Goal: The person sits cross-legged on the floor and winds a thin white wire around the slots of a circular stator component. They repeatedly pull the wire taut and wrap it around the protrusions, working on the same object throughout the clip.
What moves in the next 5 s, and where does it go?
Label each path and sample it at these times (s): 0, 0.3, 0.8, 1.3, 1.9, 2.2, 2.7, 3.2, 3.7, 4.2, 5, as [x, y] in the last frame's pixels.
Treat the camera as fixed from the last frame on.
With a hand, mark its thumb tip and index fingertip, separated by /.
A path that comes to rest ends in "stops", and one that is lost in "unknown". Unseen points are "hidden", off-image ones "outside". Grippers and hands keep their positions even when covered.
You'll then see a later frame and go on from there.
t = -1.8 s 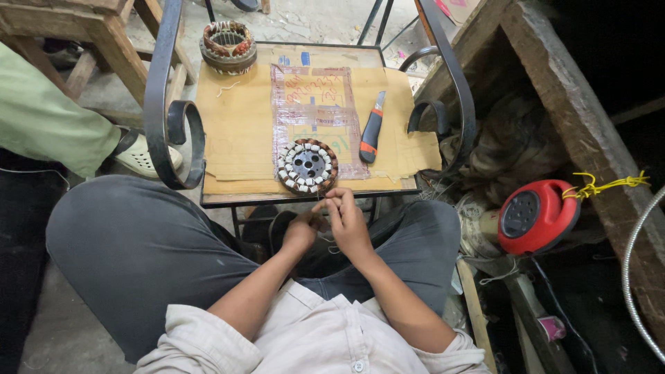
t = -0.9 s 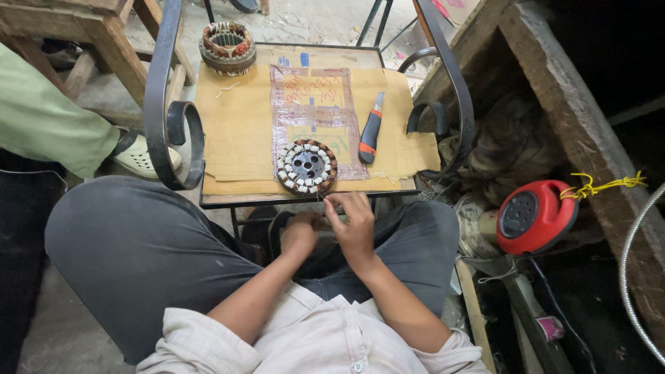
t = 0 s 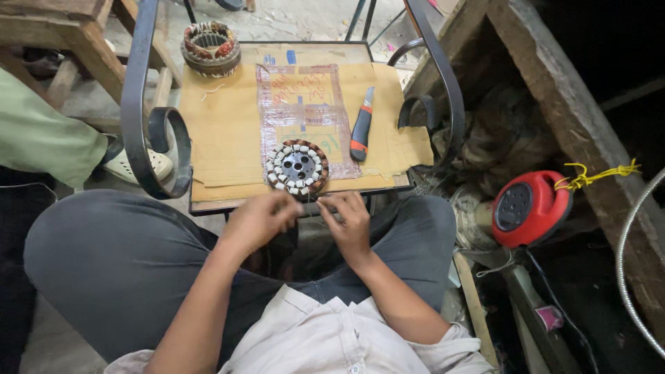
left hand: [299, 210]/[293, 214] [294, 188]/[294, 182] [301, 193]/[304, 187] [302, 192]/[302, 188] [302, 192]/[301, 186] [302, 193]/[302, 186] [301, 192]/[305, 184] [302, 192]/[308, 182] stops
right hand: [322, 206]/[323, 200] [323, 204]/[327, 200] [320, 203]/[322, 201] [309, 205]/[319, 208] [309, 204]/[315, 203] [309, 204]/[314, 204] [309, 205]/[314, 202] [312, 210]/[314, 197] [320, 202]/[320, 192] [314, 205]/[321, 201] [313, 203]/[318, 199]

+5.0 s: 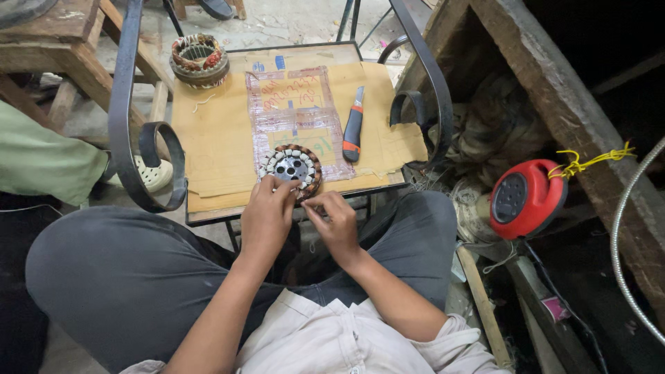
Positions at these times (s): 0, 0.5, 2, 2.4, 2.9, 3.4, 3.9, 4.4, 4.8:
thin white wire: [302, 205] [303, 209] [325, 247] [298, 231] [294, 236] [301, 233] [319, 236] [314, 245] [320, 240]
left hand: [295, 196]/[299, 184] [306, 187]/[305, 183] [312, 216]/[321, 220] [291, 250]/[292, 252] [285, 259]/[285, 259] [296, 257]/[284, 257] [292, 230]/[282, 231] [307, 216]/[311, 217] [306, 213]/[310, 213]
right hand: [305, 207]/[309, 202] [306, 212]/[315, 201] [379, 230]/[386, 244] [337, 221]/[342, 226] [341, 222]/[339, 227] [328, 228]/[322, 223] [335, 215]/[333, 210] [327, 220]/[329, 217] [320, 226]/[323, 226]

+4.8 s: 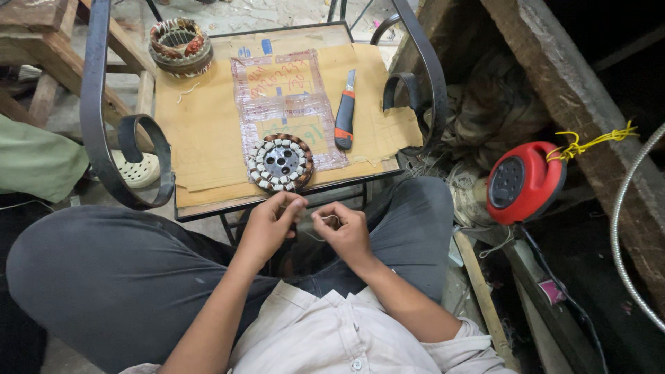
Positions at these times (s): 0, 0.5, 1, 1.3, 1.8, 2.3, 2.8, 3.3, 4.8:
thin white wire: [314, 231] [308, 237] [306, 241] [309, 239] [305, 237] [304, 236] [304, 234] [299, 234] [303, 207]
left hand: [299, 204]/[303, 203] [303, 206]/[301, 205] [287, 193]/[281, 196] [278, 190]/[279, 181] [283, 193]/[285, 181] stops
right hand: [314, 217]/[317, 217] [312, 220]/[314, 221] [318, 206]/[324, 211] [318, 197]/[329, 208] [318, 194]/[327, 205] [319, 190]/[323, 198] [321, 193]/[320, 191] [312, 199]/[313, 199] [309, 206]/[311, 202]

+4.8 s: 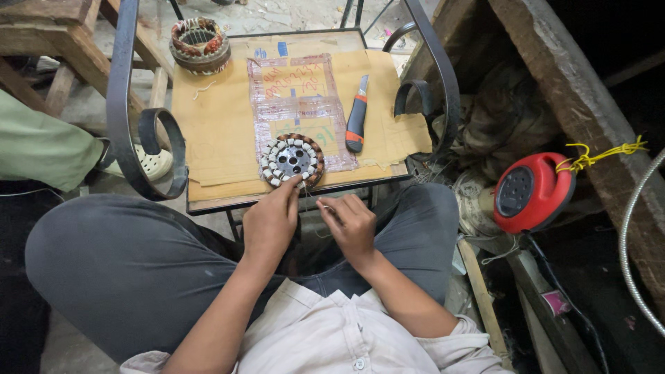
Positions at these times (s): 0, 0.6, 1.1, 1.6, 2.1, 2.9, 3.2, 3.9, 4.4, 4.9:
thin white wire: [314, 206] [309, 206] [311, 205] [308, 217] [307, 211] [300, 224] [301, 227] [310, 203] [307, 197] [325, 210]
left hand: [296, 191]/[299, 177] [296, 192]/[298, 178] [297, 190]/[298, 180] [297, 185]/[296, 176] [299, 185]/[300, 179] [297, 183]/[301, 179] [298, 183]/[297, 179] [298, 186]/[297, 177] [300, 178]/[298, 173] [356, 266]/[369, 260]

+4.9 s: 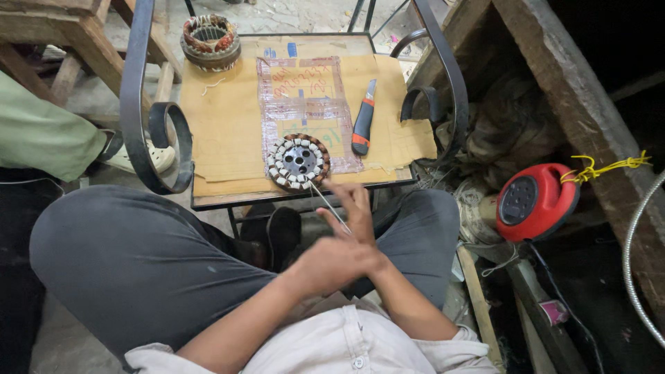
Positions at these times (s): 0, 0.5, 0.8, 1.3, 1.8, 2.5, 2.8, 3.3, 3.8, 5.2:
thin white wire: [332, 211] [354, 236] [360, 243] [330, 217] [324, 214] [331, 234] [329, 240] [324, 230] [325, 239] [318, 206]
left hand: [361, 267]/[374, 262] [320, 199]/[322, 205] [333, 204]/[338, 208] [337, 244]/[335, 241] [316, 196]/[323, 201] [301, 247]/[300, 241] [303, 256]/[298, 248] [314, 248]/[302, 243] [314, 198]/[312, 172] [290, 186]/[294, 169]
right hand: [329, 208]/[329, 190] [413, 275]/[402, 294] [431, 255]/[414, 274] [331, 210]/[324, 218] [329, 224]/[328, 227] [381, 200]/[373, 196] [382, 198]/[374, 193] [350, 213]/[343, 212] [342, 216]/[343, 214] [326, 206]/[330, 204]

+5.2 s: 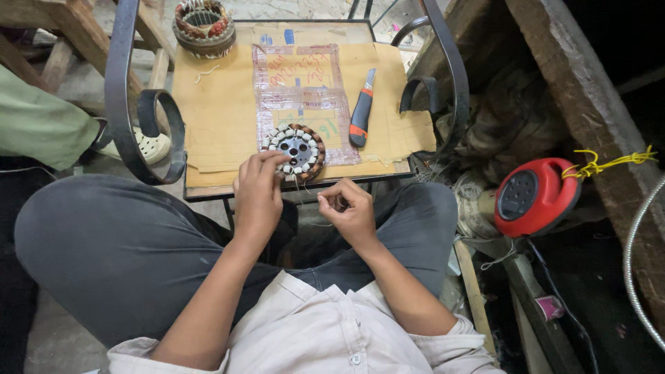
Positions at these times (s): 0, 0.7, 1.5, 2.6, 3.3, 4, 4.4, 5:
thin white wire: [312, 197] [310, 192] [304, 190] [339, 239] [318, 196] [296, 174] [291, 180] [337, 241]
left hand: [283, 177]/[287, 159] [290, 180]/[292, 170] [298, 179]/[300, 166] [314, 215]/[324, 204] [283, 151]/[285, 173] [282, 142]/[287, 162] [267, 134]/[275, 156] [343, 254]/[331, 250]
right hand: [320, 197]/[324, 196] [316, 200]/[320, 196] [306, 196]/[306, 187] [419, 285]/[398, 286] [335, 196]/[328, 200] [304, 184]/[307, 177] [299, 184]/[302, 178] [371, 191]/[361, 194]

